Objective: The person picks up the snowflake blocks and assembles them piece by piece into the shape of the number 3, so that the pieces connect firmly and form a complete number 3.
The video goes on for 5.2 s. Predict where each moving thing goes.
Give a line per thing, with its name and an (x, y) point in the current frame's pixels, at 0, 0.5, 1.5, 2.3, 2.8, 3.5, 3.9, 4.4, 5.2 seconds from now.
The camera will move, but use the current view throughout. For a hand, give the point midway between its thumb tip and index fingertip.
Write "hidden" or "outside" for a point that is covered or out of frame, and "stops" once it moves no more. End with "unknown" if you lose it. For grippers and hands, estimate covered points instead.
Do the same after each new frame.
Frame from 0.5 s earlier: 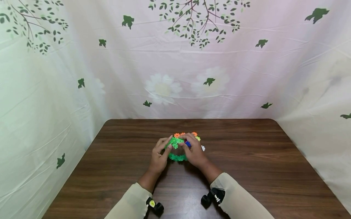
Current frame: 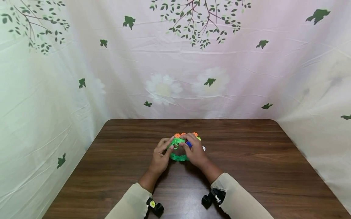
green snowflake block assembly: (173, 151) (171, 150) (167, 150) stops
green snowflake block: (181, 141) (178, 140) (176, 140) (175, 140) (173, 139) (173, 139) (173, 139) (173, 139) hidden
green snowflake block: (175, 147) (175, 147) (175, 147) (174, 146) (174, 147) (176, 148) (178, 148) (178, 148) (180, 139)
left hand: (176, 142) (173, 141) (170, 139) stops
right hand: (181, 142) (181, 141) (182, 141) (178, 148) (178, 150) (178, 154) (178, 151) (179, 149) (182, 142)

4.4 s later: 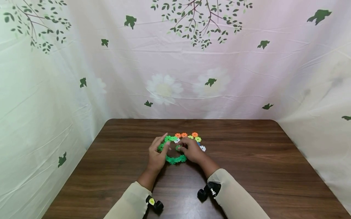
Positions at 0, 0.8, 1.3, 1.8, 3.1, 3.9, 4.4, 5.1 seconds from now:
green snowflake block: (178, 148) (180, 138) (181, 137) (181, 138) (181, 139) (180, 139) (180, 138) (178, 134)
right hand: (179, 149) (182, 142) (184, 141) (183, 142) (183, 143) (183, 143) (182, 142) (184, 134)

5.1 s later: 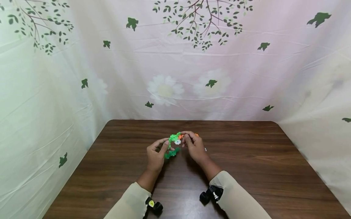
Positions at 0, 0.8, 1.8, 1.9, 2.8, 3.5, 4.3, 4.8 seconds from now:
green snowflake block: (178, 134) (171, 130) (177, 135) (177, 135) hidden hidden hidden hidden
left hand: (172, 141) (174, 142) (178, 147) stops
right hand: (185, 135) (193, 137) (198, 143) stops

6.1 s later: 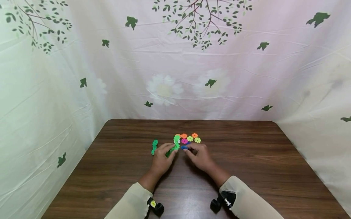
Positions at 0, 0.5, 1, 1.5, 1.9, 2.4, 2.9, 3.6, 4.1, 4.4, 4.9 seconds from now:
right hand: (186, 151) (185, 153) (184, 154) (184, 155) (185, 153) (192, 147) stops

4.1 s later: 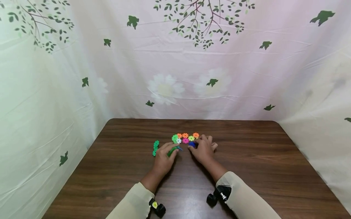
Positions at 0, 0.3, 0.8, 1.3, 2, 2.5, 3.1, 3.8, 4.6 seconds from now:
dark blue snowflake block: (191, 144) (193, 145) (193, 145) (190, 145) (186, 149) (185, 150) stops
left hand: (181, 148) (181, 149) (181, 149) (181, 149) (180, 148) (180, 149) (181, 150) (180, 148) (187, 152)
right hand: (194, 145) (195, 146) (194, 147) (191, 147) (187, 151) (186, 153) (186, 154) (188, 150) (189, 150)

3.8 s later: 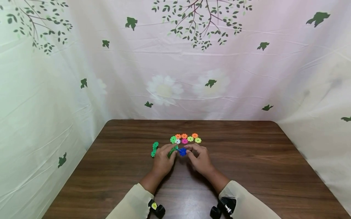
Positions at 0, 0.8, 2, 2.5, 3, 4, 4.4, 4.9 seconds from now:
left hand: (179, 148) (186, 152) (185, 153) (184, 153) (182, 151) stops
right hand: (187, 151) (188, 150) (193, 146) (200, 141) (201, 140) (200, 141) stops

